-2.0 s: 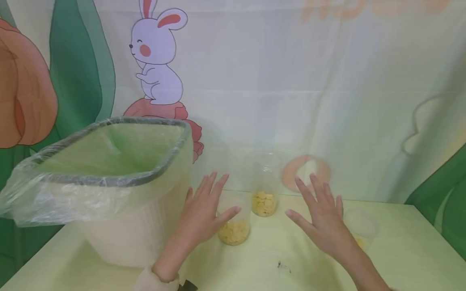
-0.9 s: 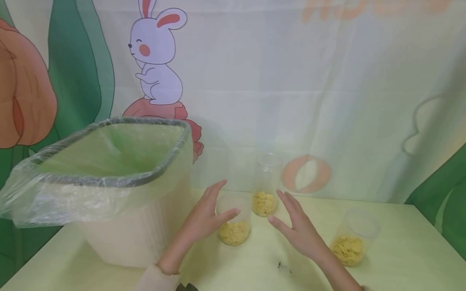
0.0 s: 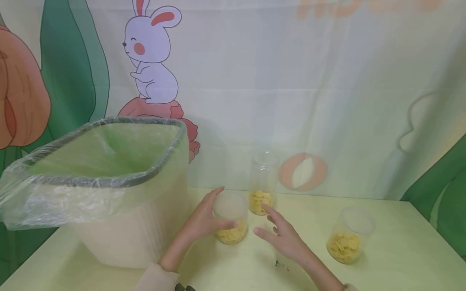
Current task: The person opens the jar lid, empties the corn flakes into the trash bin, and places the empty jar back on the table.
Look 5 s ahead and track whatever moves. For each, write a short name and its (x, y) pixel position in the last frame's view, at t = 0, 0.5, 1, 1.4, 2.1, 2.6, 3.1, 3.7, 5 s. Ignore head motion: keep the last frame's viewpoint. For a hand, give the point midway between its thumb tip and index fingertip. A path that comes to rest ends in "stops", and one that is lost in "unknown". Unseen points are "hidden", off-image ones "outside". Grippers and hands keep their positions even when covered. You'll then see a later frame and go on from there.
short clear plastic jar of corn flakes: (232, 222) (232, 222) (232, 222) (232, 222) (231, 222) (233, 222) (236, 224) (241, 222) (259, 219)
round translucent jar lid: (231, 206) (231, 206) (231, 206) (231, 206) (231, 205) (232, 204) (233, 203) (236, 201) (248, 202)
left hand: (231, 200) (230, 199) (229, 200) (229, 200) (227, 201) (229, 200) (231, 199) (234, 198) (244, 198)
right hand: (256, 210) (247, 214) (240, 213) (237, 213) (235, 214) (238, 212) (241, 211) (245, 212) (259, 212)

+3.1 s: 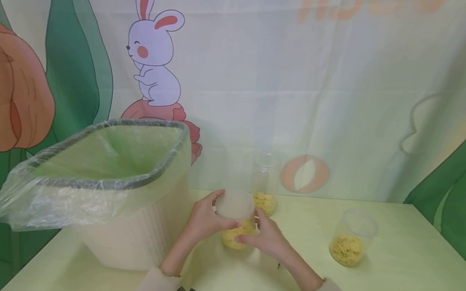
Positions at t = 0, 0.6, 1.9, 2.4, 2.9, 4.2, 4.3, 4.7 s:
short clear plastic jar of corn flakes: (237, 226) (243, 224) (261, 221) (268, 221) (272, 223) (270, 232) stops
round translucent jar lid: (235, 205) (238, 202) (250, 204) (254, 206) (259, 206) (253, 217) stops
left hand: (232, 201) (235, 200) (246, 200) (249, 202) (249, 204) (249, 209) stops
right hand: (242, 213) (246, 214) (261, 215) (267, 215) (272, 216) (270, 226) stops

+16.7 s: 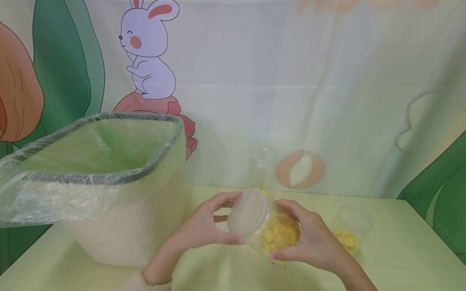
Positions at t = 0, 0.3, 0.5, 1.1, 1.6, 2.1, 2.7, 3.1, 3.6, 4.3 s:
short clear plastic jar of corn flakes: (267, 226) (267, 227) (267, 226) (268, 227) (268, 228) (268, 228) (272, 224) (275, 224) (279, 222) (285, 217)
round translucent jar lid: (248, 213) (247, 214) (248, 213) (248, 215) (247, 216) (247, 215) (242, 211) (239, 210) (235, 209) (227, 219)
right hand: (266, 220) (267, 221) (266, 220) (267, 221) (266, 222) (267, 222) (270, 220) (273, 219) (278, 215) (285, 212)

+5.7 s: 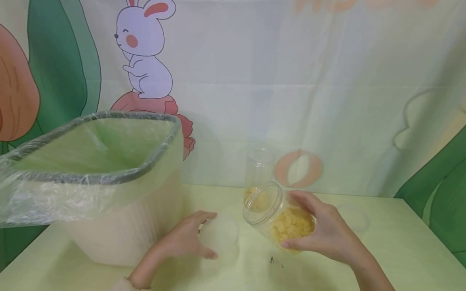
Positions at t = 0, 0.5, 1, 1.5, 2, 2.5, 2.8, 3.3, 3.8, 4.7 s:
round translucent jar lid: (219, 234) (218, 241) (217, 244) (217, 248) (216, 252) (216, 255) stops
left hand: (219, 227) (218, 233) (217, 234) (216, 237) (215, 241) (215, 243) (213, 245) (214, 243) (216, 235) (217, 225)

